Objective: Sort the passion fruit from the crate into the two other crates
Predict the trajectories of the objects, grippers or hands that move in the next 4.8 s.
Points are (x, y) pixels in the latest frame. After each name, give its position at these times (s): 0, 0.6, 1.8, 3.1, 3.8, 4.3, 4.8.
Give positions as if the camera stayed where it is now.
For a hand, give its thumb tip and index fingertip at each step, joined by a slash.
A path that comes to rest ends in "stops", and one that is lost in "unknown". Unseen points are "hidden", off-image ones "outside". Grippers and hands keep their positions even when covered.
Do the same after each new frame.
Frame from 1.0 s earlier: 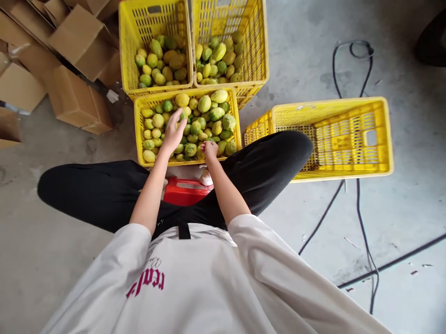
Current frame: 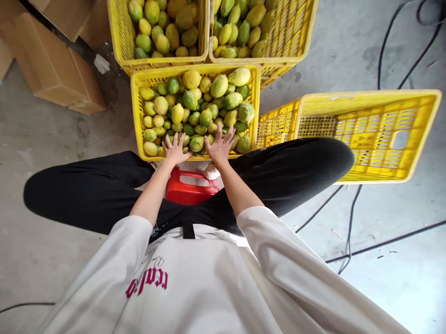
small yellow-green passion fruit: hidden hidden hidden hidden (189, 146) (181, 145) (174, 143)
left hand: (191, 153)/(184, 134) (193, 151)/(184, 136) (173, 130)/(173, 132) (190, 144)/(188, 138) (192, 150)/(191, 144) (186, 149)/(184, 145) (184, 141)/(178, 142)
right hand: (205, 138)/(217, 125) (208, 136)/(216, 127) (219, 130)/(217, 131) (220, 125)/(222, 121) (204, 137)/(203, 135) (202, 141)/(210, 135) unknown

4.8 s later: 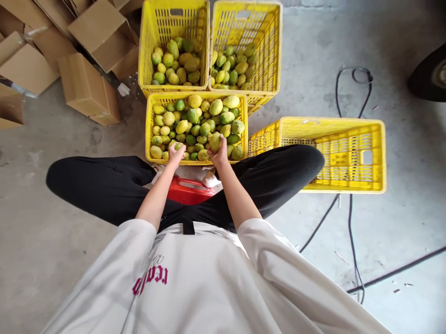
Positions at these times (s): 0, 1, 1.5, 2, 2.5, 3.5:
small yellow-green passion fruit: (178, 147) (183, 149) (183, 149) (183, 150) (185, 153) (186, 151)
left hand: (187, 146)/(182, 146) (187, 134)/(185, 141) (186, 136)/(185, 141) (179, 139)/(186, 140) (189, 141)/(188, 144) (184, 141)/(189, 145)

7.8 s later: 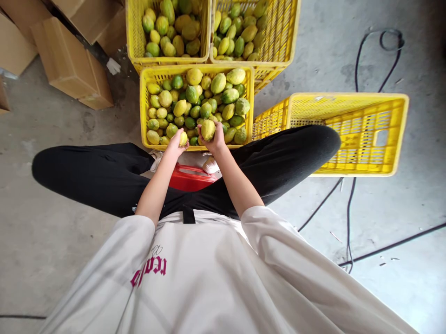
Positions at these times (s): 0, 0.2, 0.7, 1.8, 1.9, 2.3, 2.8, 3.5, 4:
left hand: (182, 127)/(183, 132) (180, 126)/(187, 130) (191, 126)/(186, 128) (182, 124)/(187, 128) (183, 124)/(188, 129) (185, 127)/(186, 132) (189, 123)/(188, 131) (182, 123)/(189, 129) (187, 126)/(185, 128)

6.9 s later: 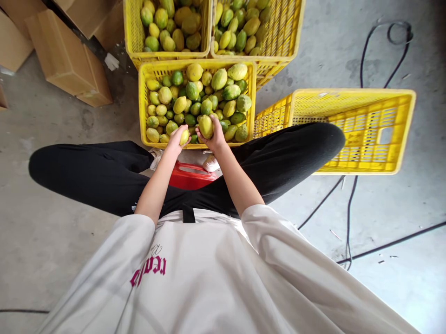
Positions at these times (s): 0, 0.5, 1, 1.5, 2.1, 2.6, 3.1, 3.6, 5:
left hand: (188, 122)/(185, 127) (185, 124)/(187, 129) (182, 127)/(188, 128) (189, 125)/(188, 127) (190, 119)/(190, 126) (184, 128)/(193, 129) (194, 129)/(190, 131) (188, 128)/(190, 132) unknown

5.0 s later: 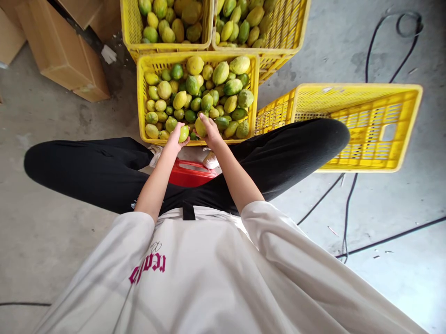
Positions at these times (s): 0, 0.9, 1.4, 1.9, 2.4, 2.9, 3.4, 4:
small yellow-green passion fruit: hidden (185, 136) (185, 136) (183, 135) (181, 137) (188, 112) hidden hidden
large bumpy yellow-green passion fruit: (201, 127) (203, 127) (207, 123) (208, 126) (203, 97) hidden hidden hidden
right hand: (200, 109)/(199, 118) (202, 106)/(202, 116) (212, 107)/(203, 117) (208, 112)/(203, 116) (211, 90)/(200, 90) (229, 105)/(232, 98) (213, 110)/(211, 110) (199, 136)/(204, 127)

